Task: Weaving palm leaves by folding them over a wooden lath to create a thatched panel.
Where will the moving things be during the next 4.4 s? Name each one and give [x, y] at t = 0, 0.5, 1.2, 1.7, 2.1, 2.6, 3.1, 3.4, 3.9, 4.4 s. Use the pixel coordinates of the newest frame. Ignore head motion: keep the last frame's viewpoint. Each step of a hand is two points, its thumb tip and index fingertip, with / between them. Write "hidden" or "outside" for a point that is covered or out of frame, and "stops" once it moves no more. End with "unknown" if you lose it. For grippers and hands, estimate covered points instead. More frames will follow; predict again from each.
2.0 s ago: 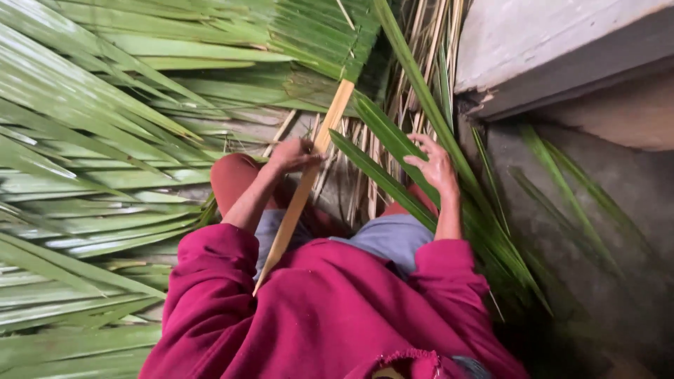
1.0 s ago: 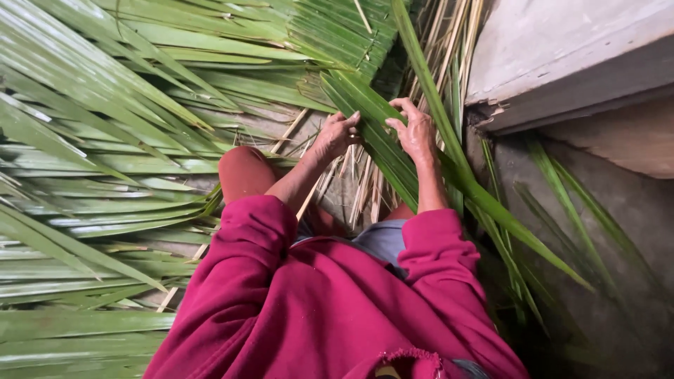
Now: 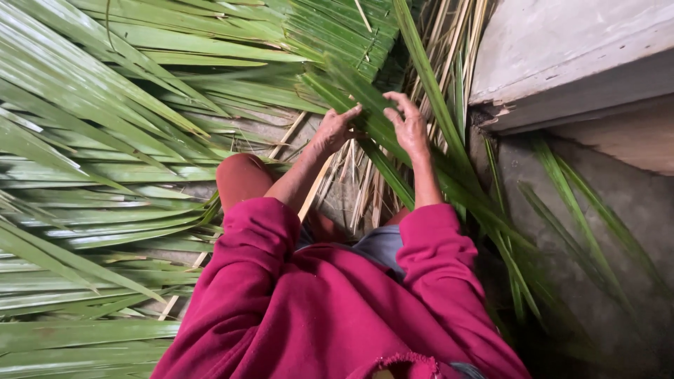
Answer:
wooden lath with thatched leaf panel: [356, 47] [356, 47] [356, 47] [356, 47] [356, 47] [356, 47] [356, 47] [356, 47] [363, 44] [355, 29]
long green palm leaves: [427, 158] [428, 160] [405, 120] [400, 122] [398, 119] [397, 118] [398, 116] [400, 114] [395, 112] [385, 84]
thin stitching strip: [363, 16] [363, 16] [363, 16] [363, 16] [363, 16] [250, 89] [246, 91] [272, 93] hidden hidden
left hand: [362, 105]/[360, 97] [367, 115]/[368, 113] [327, 84]/[322, 92] [330, 81]/[329, 86] [330, 76]/[325, 82] [268, 67]/[272, 78] [259, 98]/[262, 89] [304, 95]/[300, 96] [364, 90]/[355, 100] [359, 65]/[354, 77]
right hand: [384, 112]/[385, 96] [379, 111]/[374, 96] [374, 138]/[373, 127] [384, 122]/[389, 115] [362, 93]/[387, 103] [362, 91]/[382, 104] [363, 87]/[385, 101] [365, 88]/[384, 98] [367, 88]/[390, 96] [362, 59]/[394, 81]

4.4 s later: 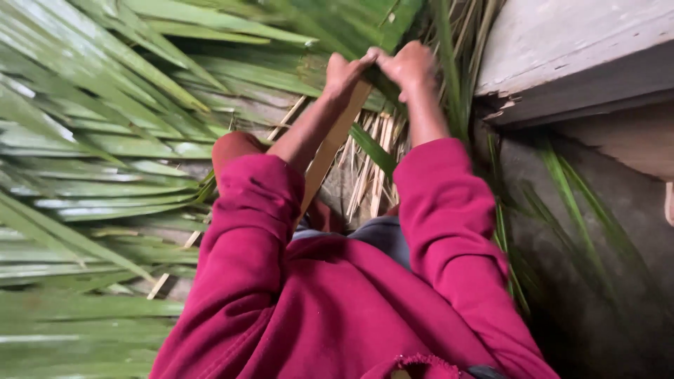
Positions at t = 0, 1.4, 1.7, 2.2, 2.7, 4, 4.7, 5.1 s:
wooden lath with thatched leaf panel: [374, 19] [371, 47] [371, 48] [372, 48] [374, 47] [375, 50] [381, 42] [381, 40]
long green palm leaves: [395, 79] [398, 109] [396, 109] [397, 111] [395, 115] [398, 115] [384, 96] [375, 90]
left hand: [371, 58]/[365, 70] [360, 80]/[360, 88] [359, 78]/[357, 93] [356, 83]/[357, 84] [356, 85]/[357, 91] [357, 80]/[357, 80] [361, 80]/[363, 81] [366, 75]/[358, 87]
right hand: [374, 52]/[404, 76] [377, 88]/[395, 102] [377, 86]/[392, 100] [373, 87]/[390, 103] [371, 87]/[388, 106] [370, 86]/[390, 103] [373, 79]/[389, 100] [375, 79]/[382, 87]

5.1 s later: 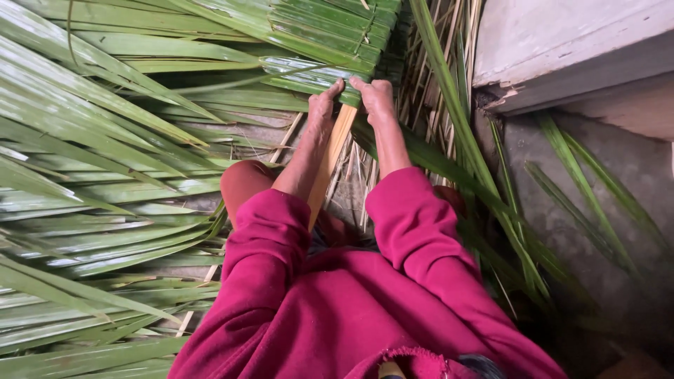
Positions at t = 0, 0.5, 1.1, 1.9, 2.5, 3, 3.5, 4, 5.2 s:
long green palm leaves: [356, 91] [326, 82] [313, 66] [279, 78] [279, 74] [259, 92] [257, 86] [270, 62] [273, 56]
left hand: [343, 77]/[338, 89] [345, 89]/[329, 118] [305, 57]/[301, 69] [279, 63]/[288, 69] [291, 61]/[289, 65] [286, 74]/[286, 91] [288, 64]/[288, 85] [287, 53]/[289, 60] [288, 42]/[290, 49]
right hand: [354, 80]/[363, 86] [355, 80]/[361, 86] [358, 76]/[360, 80] [349, 90]/[358, 96] [349, 90]/[356, 97] [364, 88]/[367, 85] [364, 84]/[369, 82] [366, 85]/[371, 81] [367, 75]/[367, 75]

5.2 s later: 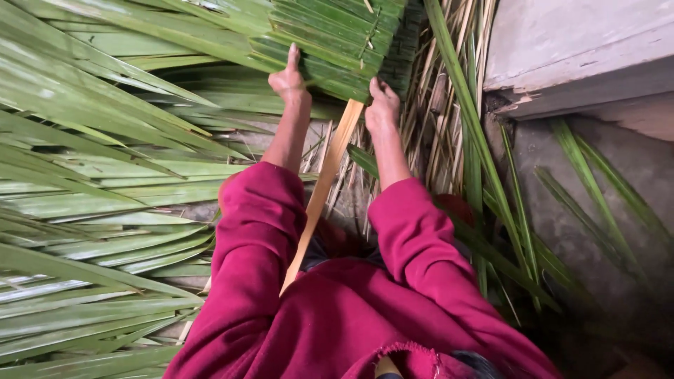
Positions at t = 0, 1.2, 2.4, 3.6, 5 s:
wooden lath with thatched leaf panel: [358, 40] [361, 47] [366, 24] stops
long green palm leaves: [279, 61] [284, 65] [289, 46] stops
thin stitching strip: hidden hidden outside outside [414, 29]
left hand: [295, 47]/[296, 54] [354, 75]/[343, 84] [359, 64]/[358, 70] [354, 66]/[353, 66] [355, 66]/[345, 76]
right hand: [376, 80]/[375, 80] [357, 72]/[368, 78] outside [374, 53]/[375, 50] [362, 53]/[368, 55]

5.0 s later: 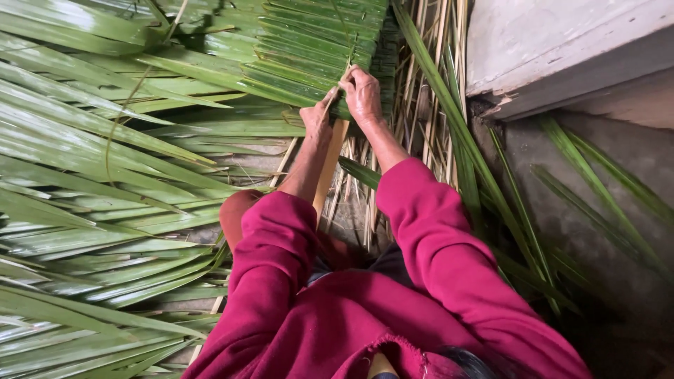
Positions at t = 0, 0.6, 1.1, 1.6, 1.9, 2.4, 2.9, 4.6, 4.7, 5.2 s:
wooden lath with thatched leaf panel: [339, 55] [335, 46] [339, 45] [334, 37] [336, 41] [335, 40] [336, 43] [331, 60] stops
thin stitching strip: [343, 79] [342, 71] [280, 128] [243, 111] [252, 125] [271, 114] [239, 116] [382, 43] [382, 36] [353, 46]
left hand: [334, 93]/[326, 103] [328, 87]/[329, 92] [334, 73]/[325, 86] [329, 70]/[321, 83] [332, 71]/[324, 84] [328, 71]/[320, 83] [328, 75]/[321, 86] [323, 105]/[321, 113] [327, 97]/[325, 105] [327, 96]/[325, 111]
right hand: [338, 82]/[343, 83] [348, 77]/[351, 67] [357, 96]/[354, 87] [353, 108]/[358, 97] [340, 98]/[341, 89] [341, 97]/[337, 91] [346, 98]/[341, 94] outside outside [344, 45]/[343, 40]

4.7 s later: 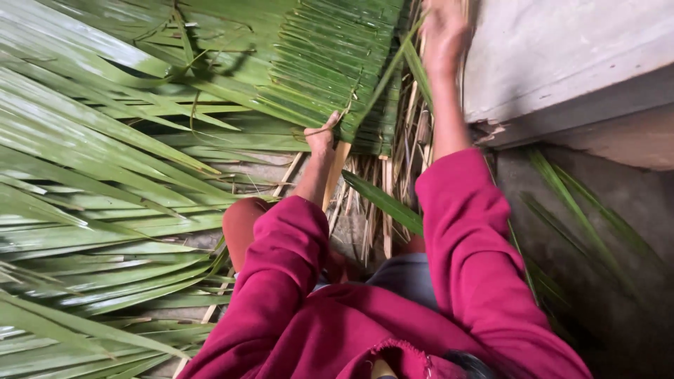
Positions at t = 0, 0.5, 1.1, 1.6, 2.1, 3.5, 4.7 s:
wooden lath with thatched leaf panel: [344, 79] [345, 79] [346, 76] [334, 70] [337, 77] [349, 68] [348, 78]
thin stitching strip: [395, 61] [365, 70] [361, 80] [328, 123] [367, 86] [296, 64] [371, 70]
left hand: [336, 114]/[333, 122] [337, 112]/[334, 127] [341, 118]/[331, 127] [336, 108]/[328, 119] [330, 110]/[328, 122] [307, 111]/[297, 110] [336, 103]/[327, 117]
right hand: [436, 15]/[429, 17] [356, 67]/[356, 63] [356, 79]/[356, 78] [321, 125]/[320, 74] [378, 75]/[384, 61] [304, 22]/[315, 29] [352, 147]/[364, 133]

